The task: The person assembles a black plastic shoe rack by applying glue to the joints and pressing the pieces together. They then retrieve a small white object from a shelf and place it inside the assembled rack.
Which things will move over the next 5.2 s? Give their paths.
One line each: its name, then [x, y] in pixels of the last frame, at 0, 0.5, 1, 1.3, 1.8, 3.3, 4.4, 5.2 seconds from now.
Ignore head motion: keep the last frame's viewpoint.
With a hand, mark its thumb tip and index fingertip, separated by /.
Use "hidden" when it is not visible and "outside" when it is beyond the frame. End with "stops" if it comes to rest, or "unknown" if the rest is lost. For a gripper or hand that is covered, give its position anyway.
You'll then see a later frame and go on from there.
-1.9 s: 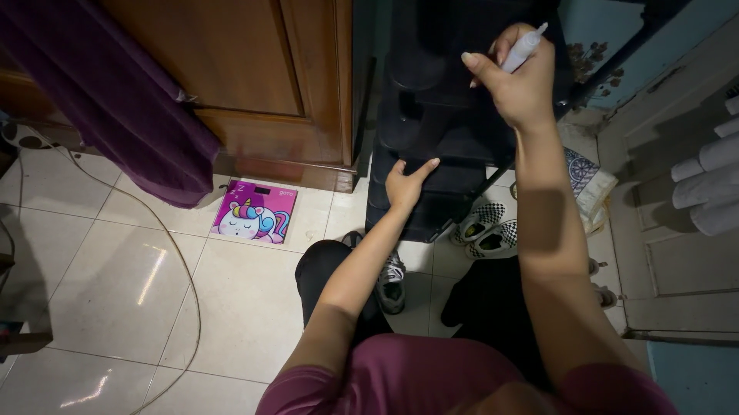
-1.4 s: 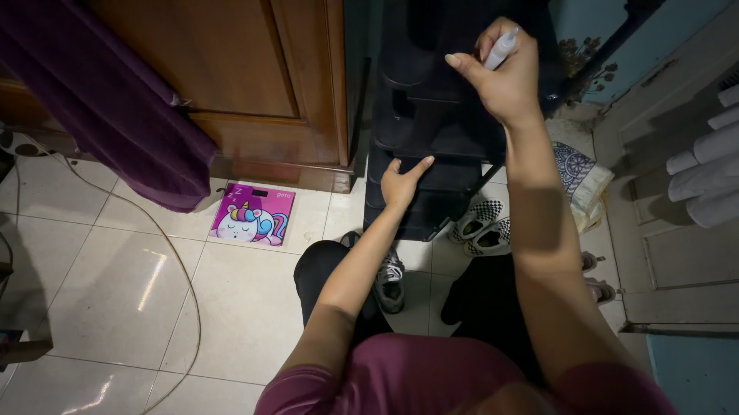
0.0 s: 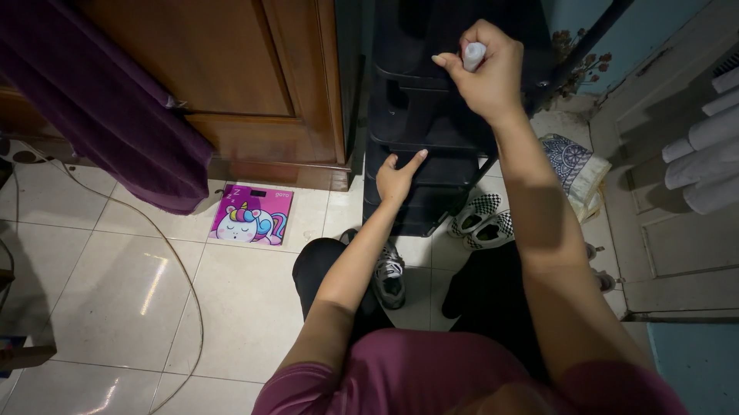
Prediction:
black plastic shoe rack: [436, 111] [438, 109] [439, 108] [441, 105] [445, 106] [455, 101] [464, 103] [466, 105]
small white glue bottle: [472, 55] [474, 53] [482, 48] [495, 48] [512, 167] [513, 186] stops
left hand: [424, 152]/[406, 157] [422, 151]/[400, 152] [386, 143]/[365, 145] [378, 83]/[357, 75] [407, 78]/[383, 61] [436, 67]/[428, 49] [438, 70]/[428, 55] [446, 72]/[433, 51]
right hand: [438, 55]/[467, 55] [438, 56]/[468, 52] [442, 59]/[473, 48] [452, 63]/[487, 51] [479, 170]/[494, 171] [501, 193]/[503, 188] [499, 196]/[497, 188] [495, 188]/[492, 186]

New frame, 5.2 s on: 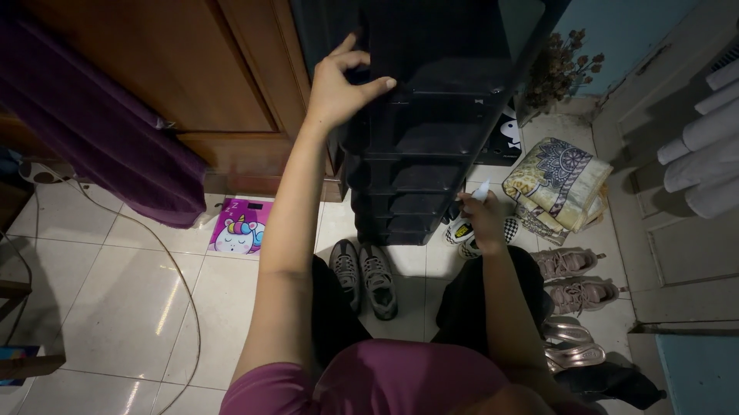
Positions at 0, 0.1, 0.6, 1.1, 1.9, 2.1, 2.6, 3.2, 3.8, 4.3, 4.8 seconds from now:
black plastic shoe rack: [424, 116] [425, 117] [424, 116] [421, 115] [417, 118] [415, 119] [418, 122] [414, 117] [419, 129] [396, 130] [384, 127]
small white glue bottle: [479, 194] [480, 193] [482, 192] [478, 192] [485, 195] [467, 179] [485, 151] [511, 131] [503, 135] [497, 137] [515, 173]
left hand: [390, 86]/[378, 67] [395, 86]/[381, 63] [396, 83]/[387, 69] [388, 76]/[382, 62] [352, 62]/[345, 38] [333, 80]/[316, 79] [355, 118]/[362, 117] [379, 148]/[373, 160] [398, 195]/[396, 200] [391, 201]/[391, 203] [379, 195]/[380, 201]
right hand: [466, 197]/[464, 195] [466, 197]/[465, 195] [472, 196]/[473, 192] [468, 197]/[471, 189] [466, 192]/[468, 194] [455, 171]/[450, 171] [459, 143]/[471, 141] [485, 130]/[493, 130] [489, 130]/[482, 125] [472, 136]/[468, 134] [496, 159]/[497, 147]

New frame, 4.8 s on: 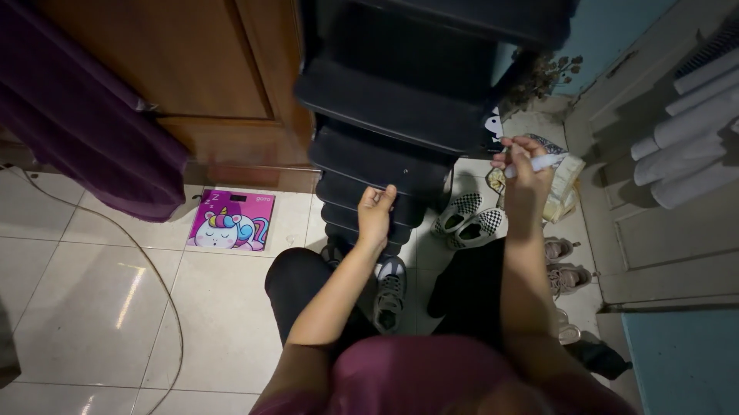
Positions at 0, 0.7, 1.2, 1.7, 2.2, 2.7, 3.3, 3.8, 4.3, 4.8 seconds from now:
black plastic shoe rack: [398, 118] [392, 116] [384, 120] [401, 123] [418, 109] [422, 110] [403, 114] [413, 102] [412, 99] [406, 99]
small white glue bottle: [535, 165] [524, 187] [471, 203] [471, 189] [491, 155] [495, 153] [481, 161] [561, 51] [552, 47] [540, 54]
left hand: [392, 187]/[392, 192] [421, 130]/[422, 116] [313, 126]/[302, 113] [322, 147]/[326, 123] [349, 154]/[336, 133] [348, 156]/[334, 135] [334, 154]/[323, 134] [337, 155]/[333, 131] [335, 157]/[329, 128] [331, 157]/[329, 132]
right hand: [517, 151]/[516, 140] [501, 177]/[500, 172] [453, 195]/[453, 181] [454, 182]/[455, 168] [476, 150]/[470, 140] [474, 155]/[474, 146] [467, 155]/[464, 146] [532, 52]/[538, 32] [518, 55]/[522, 46] [505, 64]/[514, 68]

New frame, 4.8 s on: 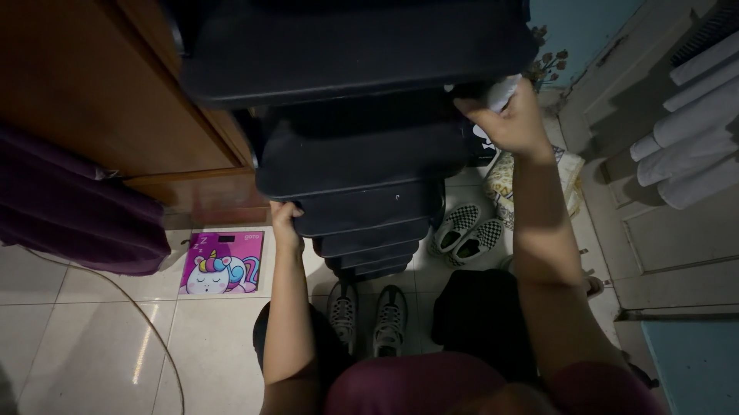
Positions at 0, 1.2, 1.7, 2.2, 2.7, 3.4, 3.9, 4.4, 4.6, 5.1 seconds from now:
black plastic shoe rack: [364, 148] [371, 154] [368, 157] [370, 155] [366, 161] [368, 156] [374, 151] [380, 149] stops
small white glue bottle: [501, 93] [504, 88] [506, 86] [504, 90] [510, 115] [531, 144] [525, 139] [507, 155] [496, 158] [516, 152]
left hand: [296, 211]/[291, 184] [298, 197]/[290, 179] [320, 195]/[313, 187] [471, 63]/[467, 42] [460, 63]/[458, 53] [463, 66]/[458, 38] [467, 62]/[466, 46] [472, 56]/[469, 41] [479, 61]/[470, 40] [479, 58]/[472, 45]
right hand: [463, 106]/[474, 109] [463, 102]/[461, 76] [466, 103]/[468, 77] [466, 106]/[484, 69] [472, 122]/[485, 114] [502, 152]/[530, 128] [510, 148]/[534, 120] [494, 157]/[514, 145] [487, 160]/[502, 148] [506, 151]/[526, 145]

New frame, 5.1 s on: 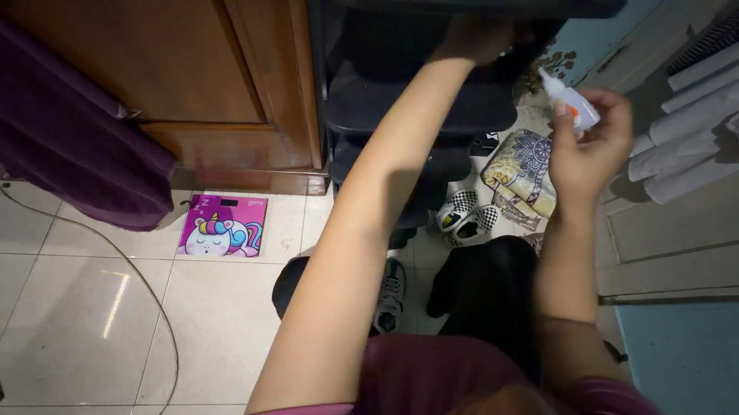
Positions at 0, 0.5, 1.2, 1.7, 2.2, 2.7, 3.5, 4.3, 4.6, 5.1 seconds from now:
small white glue bottle: [572, 104] [583, 91] [570, 71] [565, 71] [558, 72] [548, 74] [550, 75] [590, 110] [603, 111] [589, 111]
left hand: [525, 29]/[519, 17] [523, 24]/[526, 9] [535, 29]/[535, 10] [529, 24]/[530, 16] [505, 42]/[516, 21] [521, 21]/[519, 20] [519, 30]/[504, 29] [506, 31]/[502, 24] [537, 44]/[528, 26] [530, 59]/[527, 18]
right hand: [562, 102]/[582, 98] [564, 93]/[580, 75] [539, 67]/[554, 68] [540, 70]/[554, 73] [531, 68]/[548, 70] [526, 74]/[542, 79] [522, 77]/[537, 78] [578, 112]/[591, 103] [595, 114]/[601, 104] [581, 115]/[597, 102]

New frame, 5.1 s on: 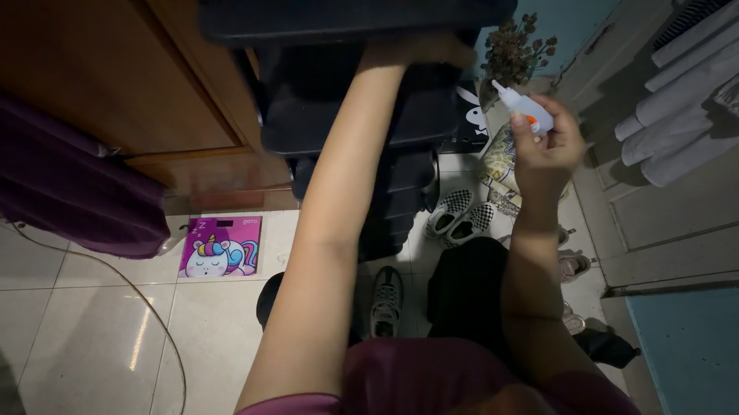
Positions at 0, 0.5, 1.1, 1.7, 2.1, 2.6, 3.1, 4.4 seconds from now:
black plastic shoe rack: [360, 124] [361, 126] [360, 127] [360, 127] [356, 127] [354, 119] [359, 102] [354, 107]
small white glue bottle: [525, 111] [498, 114] [479, 117] [502, 100] [503, 95] [476, 92] [484, 93] [522, 115]
left hand: [466, 63]/[459, 22] [466, 65]/[455, 25] [469, 64]/[454, 32] [471, 72]/[467, 9] [456, 80]/[451, 28] [456, 83]/[455, 38] [457, 87]/[456, 31] [457, 90]/[443, 48]
right hand: [517, 115]/[533, 100] [493, 116]/[505, 105] [478, 121]/[482, 113] [493, 101]/[512, 84] [496, 100]/[518, 74] [473, 97]/[485, 74] [476, 97]/[491, 75] [524, 111]/[533, 102]

